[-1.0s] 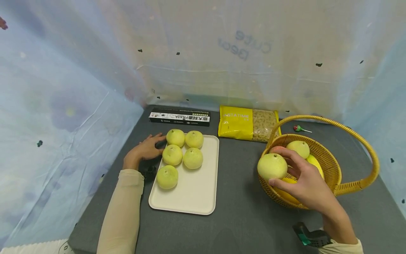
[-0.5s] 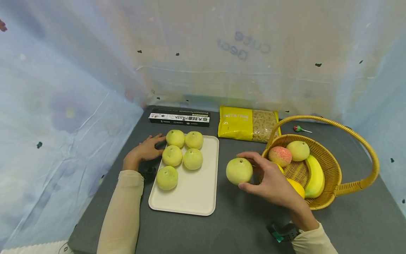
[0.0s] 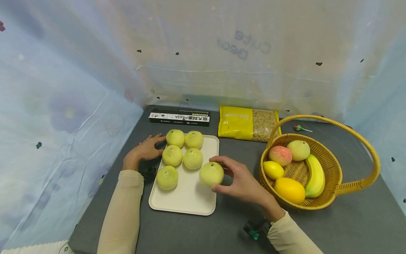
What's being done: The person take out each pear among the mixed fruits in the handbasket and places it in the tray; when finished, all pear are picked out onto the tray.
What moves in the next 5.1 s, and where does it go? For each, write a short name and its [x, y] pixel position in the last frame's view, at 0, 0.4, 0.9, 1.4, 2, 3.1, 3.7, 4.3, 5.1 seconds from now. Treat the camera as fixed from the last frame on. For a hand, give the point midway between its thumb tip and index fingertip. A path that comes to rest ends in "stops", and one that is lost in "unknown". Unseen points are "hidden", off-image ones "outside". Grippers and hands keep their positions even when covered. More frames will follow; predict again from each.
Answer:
round yellow-green pear: [211, 174] [197, 180] [190, 181] [190, 179] stops
right hand: [207, 175] [193, 181] [186, 182] [187, 179] [193, 179] [296, 136] [295, 136] [299, 147] [294, 140]

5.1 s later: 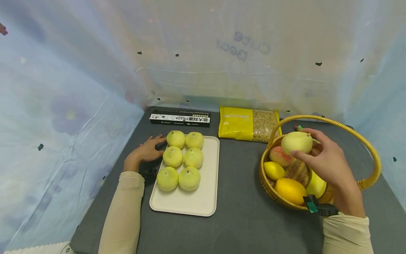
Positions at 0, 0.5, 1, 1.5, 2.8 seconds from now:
round yellow-green pear: [297, 144] [256, 165] [211, 190] [191, 204] [179, 200]
right hand: [294, 141] [253, 165] [207, 190] [185, 206] [175, 204]

